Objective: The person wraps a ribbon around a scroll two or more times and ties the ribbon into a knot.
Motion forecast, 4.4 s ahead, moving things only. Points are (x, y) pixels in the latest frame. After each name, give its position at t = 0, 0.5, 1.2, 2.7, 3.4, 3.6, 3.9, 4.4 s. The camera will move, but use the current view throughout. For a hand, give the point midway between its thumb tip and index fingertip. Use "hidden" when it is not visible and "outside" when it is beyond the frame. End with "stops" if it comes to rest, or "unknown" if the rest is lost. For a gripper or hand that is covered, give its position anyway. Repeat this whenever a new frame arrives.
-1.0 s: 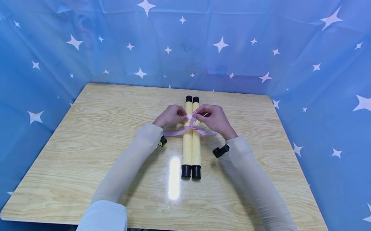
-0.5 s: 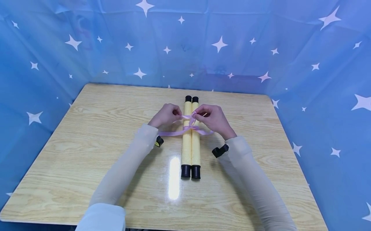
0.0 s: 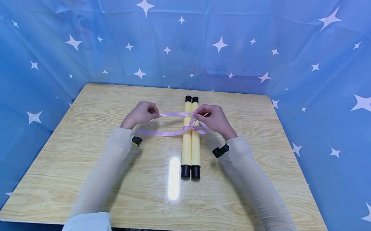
left hand: (164, 116) (153, 138) (174, 139) (198, 117) (197, 116) stops
right hand: (199, 116) (199, 116) (199, 116) (197, 114) (200, 120) (201, 129) (198, 147) (205, 155)

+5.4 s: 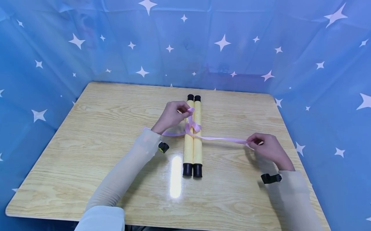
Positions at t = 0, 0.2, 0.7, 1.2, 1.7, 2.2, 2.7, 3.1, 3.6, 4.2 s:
left hand: (196, 113) (195, 113) (193, 113) (185, 114) (178, 114) (199, 128) (202, 131) (201, 130) (199, 123) (199, 121)
right hand: (252, 143) (258, 144) (265, 149) (262, 147) (249, 131) (224, 123) (204, 124) stops

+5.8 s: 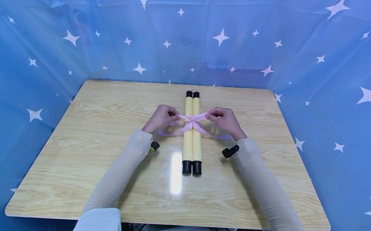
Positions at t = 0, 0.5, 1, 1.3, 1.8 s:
right hand: (211, 116) (221, 117) (223, 120) (224, 121) unknown

